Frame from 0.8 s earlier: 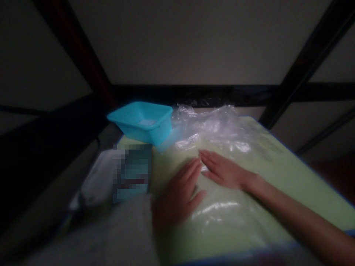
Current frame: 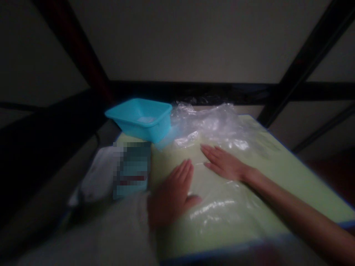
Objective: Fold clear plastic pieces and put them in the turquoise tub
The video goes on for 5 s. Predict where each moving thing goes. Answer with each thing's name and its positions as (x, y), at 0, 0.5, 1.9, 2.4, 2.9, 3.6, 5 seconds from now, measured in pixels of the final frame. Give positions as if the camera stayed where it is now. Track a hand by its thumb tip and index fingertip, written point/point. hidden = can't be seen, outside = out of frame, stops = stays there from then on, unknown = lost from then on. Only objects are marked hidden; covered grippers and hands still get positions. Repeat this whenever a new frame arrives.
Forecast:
left hand: (200, 199)/(197, 169) (200, 185)/(195, 161) (213, 218)/(218, 187) (212, 219)/(218, 187) (220, 220)/(229, 188) (221, 244)/(231, 207) (204, 193)/(200, 167)
right hand: (205, 167)/(199, 149) (207, 164)/(201, 147) (215, 164)/(208, 148) (227, 210)/(219, 171) (240, 216)/(233, 175) (240, 216)/(233, 175) (206, 184)/(195, 155)

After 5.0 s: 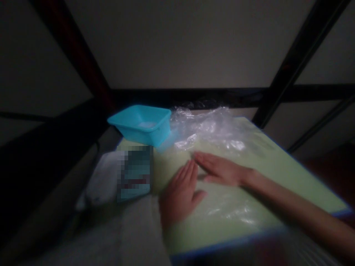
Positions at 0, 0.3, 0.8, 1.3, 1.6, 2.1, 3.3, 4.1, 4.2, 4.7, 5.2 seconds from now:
right hand: (206, 184)/(195, 156) (206, 177)/(197, 156) (211, 168)/(203, 150) (214, 166)/(206, 147) (215, 166)/(206, 146) (214, 168)/(206, 148) (216, 161)/(210, 143) (209, 164)/(202, 148) (209, 163)/(202, 147) (209, 163)/(202, 147) (209, 171)/(200, 152)

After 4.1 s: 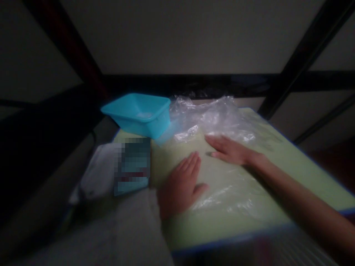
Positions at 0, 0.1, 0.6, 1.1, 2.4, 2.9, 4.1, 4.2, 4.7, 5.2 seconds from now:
left hand: (206, 186)/(203, 162) (206, 186)/(201, 161) (201, 185)/(194, 159) (205, 183)/(203, 160) (206, 194)/(200, 159) (245, 222)/(237, 180) (216, 222)/(211, 181) (217, 222)/(211, 180) (223, 189)/(212, 153) (212, 169)/(205, 150)
right hand: (211, 157)/(203, 140) (211, 156)/(204, 139) (211, 156)/(203, 139) (210, 164)/(201, 144) (236, 214)/(227, 171) (236, 215)/(227, 174) (225, 174)/(212, 144) (215, 163)/(205, 140) (214, 160)/(205, 140) (214, 159)/(206, 140)

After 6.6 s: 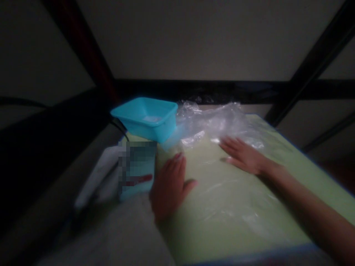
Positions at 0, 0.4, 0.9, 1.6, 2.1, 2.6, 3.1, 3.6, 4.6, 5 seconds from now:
left hand: (195, 182)/(187, 161) (194, 178)/(189, 160) (192, 175)/(189, 164) (192, 175)/(190, 166) (192, 174)/(189, 167) (186, 174)/(191, 160) (187, 175)/(191, 165) (187, 174)/(190, 161) (196, 182)/(201, 167) (204, 195)/(203, 169)
right hand: (225, 162)/(218, 145) (225, 158)/(218, 146) (219, 158)/(214, 146) (220, 158)/(214, 148) (221, 157)/(214, 148) (229, 150)/(224, 148) (220, 158)/(216, 150) (227, 149)/(224, 149) (237, 176)/(228, 170) (217, 196)/(206, 160)

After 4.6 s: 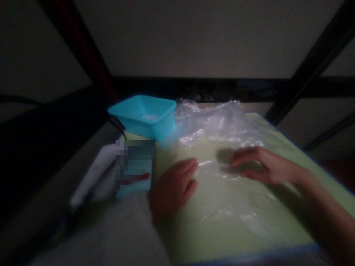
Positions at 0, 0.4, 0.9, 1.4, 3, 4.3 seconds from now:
left hand: (194, 181)/(199, 166) (202, 194)/(202, 168) (197, 195)/(193, 165) (196, 196)/(191, 165) (201, 191)/(196, 163) (212, 220)/(220, 212)
right hand: (236, 175)/(227, 169) (215, 195)/(205, 159) (217, 196)/(208, 159) (220, 193)/(211, 157) (233, 186)/(227, 157) outside

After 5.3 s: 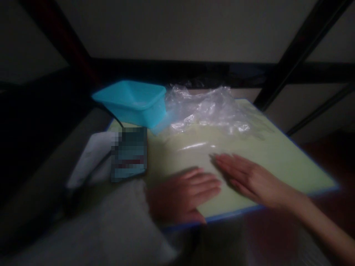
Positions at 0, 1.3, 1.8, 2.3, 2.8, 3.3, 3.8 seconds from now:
flat clear plastic sheet: (206, 174) (205, 174) (205, 174) (205, 172) (205, 171) (205, 169) (204, 167)
left hand: (211, 227)/(224, 193) (210, 229)/(219, 185) (208, 227)/(219, 188) (209, 231)/(219, 188) (205, 209)/(213, 181) (201, 200)/(210, 185) (210, 242)/(223, 198)
right hand: (230, 182)/(214, 163) (232, 203)/(222, 167) (230, 202)/(223, 164) (236, 191)/(232, 158) (243, 175)/(235, 150) (231, 147)/(220, 140) (212, 141)/(202, 133)

